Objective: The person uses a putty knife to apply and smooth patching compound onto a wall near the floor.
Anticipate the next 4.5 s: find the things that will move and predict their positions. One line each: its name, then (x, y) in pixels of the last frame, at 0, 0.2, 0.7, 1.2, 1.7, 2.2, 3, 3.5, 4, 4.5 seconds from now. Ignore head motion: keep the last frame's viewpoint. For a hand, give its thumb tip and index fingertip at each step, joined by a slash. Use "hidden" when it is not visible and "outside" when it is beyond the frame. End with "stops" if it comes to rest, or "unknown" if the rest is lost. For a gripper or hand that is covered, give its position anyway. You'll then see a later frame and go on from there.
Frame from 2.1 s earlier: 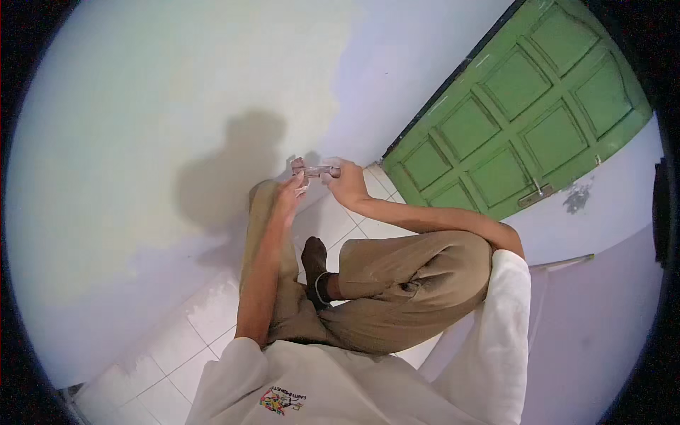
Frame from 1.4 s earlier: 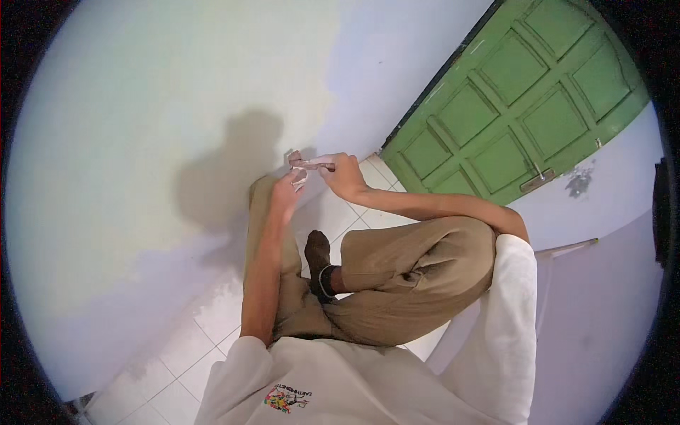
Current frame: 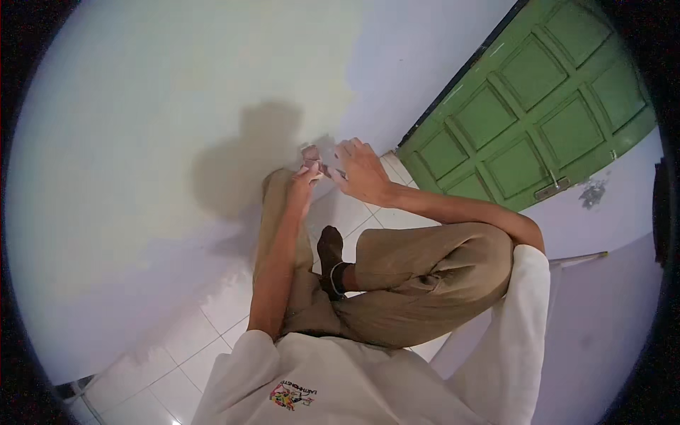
right hand: (336, 174)/(338, 157) (330, 182)/(340, 172) (338, 177)/(341, 175) (335, 178)/(341, 175) (338, 175)/(342, 171) (336, 168)/(338, 162) (341, 174)/(347, 169) (336, 173)/(338, 169) (345, 175)/(346, 168) (341, 171)/(344, 167)

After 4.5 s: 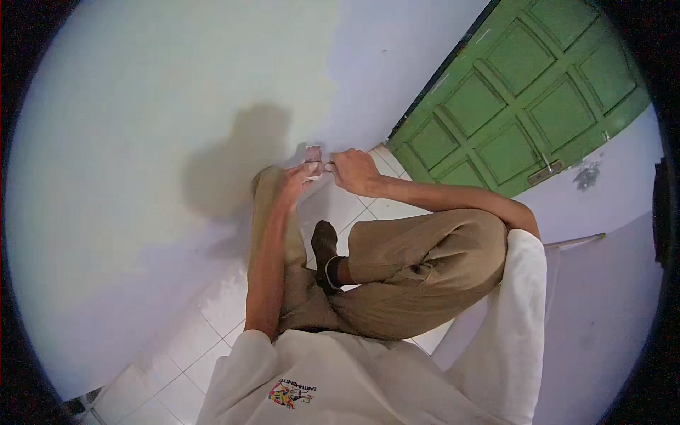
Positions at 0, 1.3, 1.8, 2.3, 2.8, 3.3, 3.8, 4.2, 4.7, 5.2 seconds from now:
rolled reddish-brown sandpaper: (328, 167) (334, 173) (323, 176) (330, 132) (366, 80) (332, 89) (330, 68) (346, 90) (322, 71) (354, 78)
flat folded reddish-brown sandpaper: (313, 158) (321, 166) (308, 162) (312, 164) (337, 170) (334, 181) (330, 189) (333, 180) stops
left hand: (311, 164)/(316, 167) (319, 170)/(326, 173) (306, 172)/(314, 169) (306, 170)/(318, 168) (336, 177)/(332, 181) (335, 188)/(330, 192) (329, 196)/(321, 195) (332, 186)/(324, 186) (331, 185)/(325, 185) (329, 180)/(324, 181)
right hand: (338, 172)/(340, 168) (336, 182)/(344, 177) (330, 182)/(337, 176) (334, 130)/(336, 131) (364, 82)/(368, 79) (336, 95)/(336, 85) (339, 73)/(337, 67) (348, 95)/(348, 93) (330, 81)/(329, 72) (354, 86)/(354, 81)

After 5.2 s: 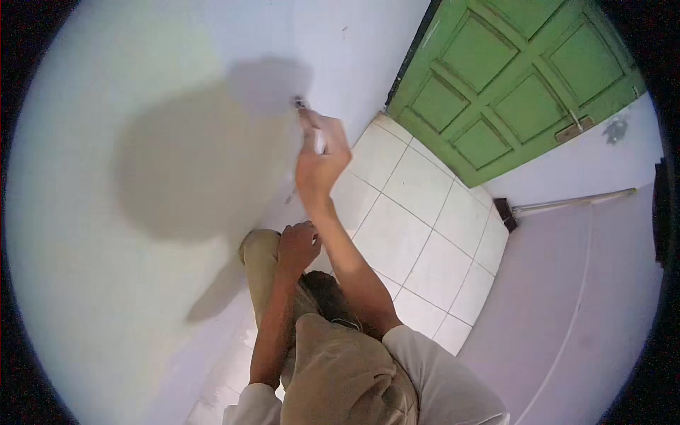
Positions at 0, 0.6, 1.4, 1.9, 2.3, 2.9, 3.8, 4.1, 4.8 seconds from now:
rolled reddish-brown sandpaper: (303, 107) (310, 100) (321, 100) (308, 102) (315, 96) (316, 96) (300, 119) (301, 116) (283, 109)
right hand: (307, 122)/(305, 113) (320, 115)/(317, 104) (325, 115)/(323, 105) (313, 110)/(311, 100) (312, 99)/(308, 102) (311, 99)/(310, 102) (305, 110)/(308, 117) (310, 117)/(312, 118) (296, 118)/(292, 112)

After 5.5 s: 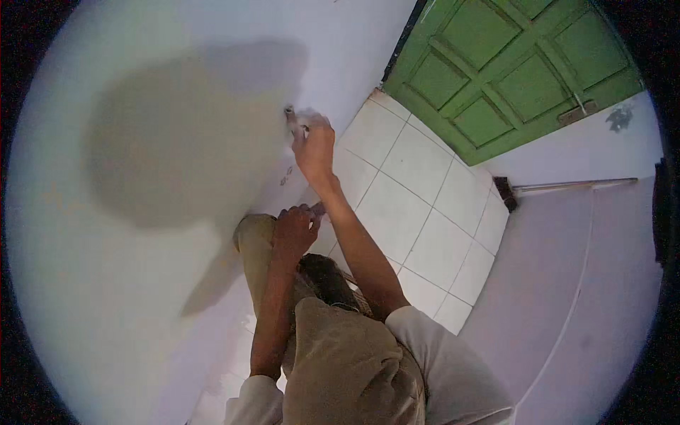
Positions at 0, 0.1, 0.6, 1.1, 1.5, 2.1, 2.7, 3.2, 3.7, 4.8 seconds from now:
rolled reddish-brown sandpaper: (292, 120) (312, 135) (321, 141) (317, 144) (313, 149) (334, 138) (329, 143) (302, 144) (303, 144) (282, 134)
flat folded reddish-brown sandpaper: (317, 209) (319, 204) (305, 185) (299, 183) (295, 180) (322, 183) (327, 194) (325, 207) (324, 212) (325, 213)
left hand: (316, 219)/(309, 216) (318, 217)/(314, 211) (308, 205)/(312, 196) (305, 203)/(307, 193) (304, 199)/(304, 189) (322, 194)/(321, 191) (327, 204)/(318, 201) (326, 216)/(319, 214) stops
right hand: (295, 127)/(297, 124) (312, 139)/(314, 138) (322, 139)/(315, 142) (318, 145)/(313, 143) (310, 150)/(306, 151) (332, 134)/(324, 138) (330, 139)/(324, 141) (300, 150)/(309, 139) (301, 149)/(304, 143) (283, 140)/(286, 138)

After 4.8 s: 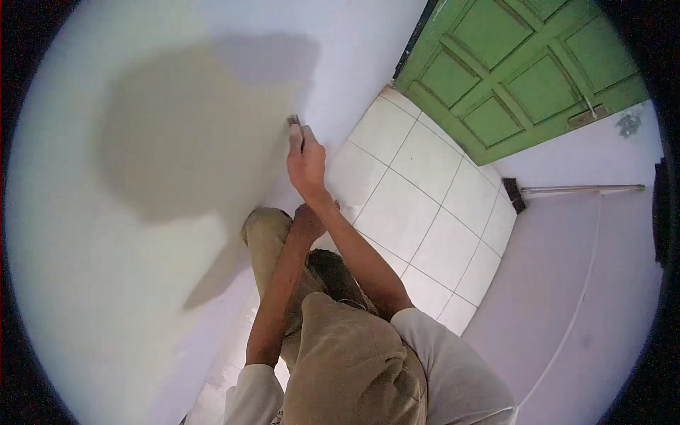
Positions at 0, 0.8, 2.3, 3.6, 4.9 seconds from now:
rolled reddish-brown sandpaper: (294, 124) (311, 136) (310, 141) (334, 172) (308, 170)
flat folded reddish-brown sandpaper: (336, 205) hidden hidden (319, 151) (324, 162)
left hand: (334, 207)/(326, 204) (340, 207)/(331, 202) (336, 211)/(327, 207) (328, 164)/(331, 160) (320, 163)/(318, 165)
right hand: (295, 130)/(298, 128) (306, 134)/(308, 134) (308, 136)/(308, 151) (334, 167)/(329, 168) (361, 118)/(357, 106)

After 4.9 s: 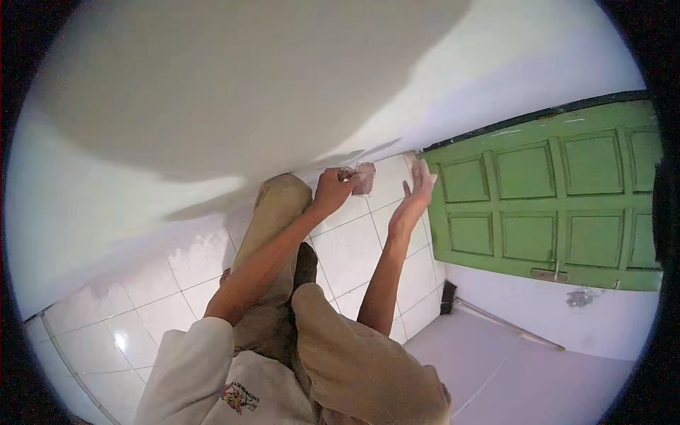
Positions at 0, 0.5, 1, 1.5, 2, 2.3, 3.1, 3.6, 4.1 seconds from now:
flat folded reddish-brown sandpaper: (363, 178) (365, 183) (362, 182) (362, 172) (360, 171) (363, 175) (366, 181) (361, 178) (400, 127)
right hand: (427, 173)/(423, 161) (396, 170)/(391, 160) (441, 145)/(457, 137) (372, 176)/(382, 165) (362, 174)/(369, 166) (362, 173)/(363, 170) (366, 182)/(366, 174) (365, 181)/(364, 171) (369, 140)/(407, 131)

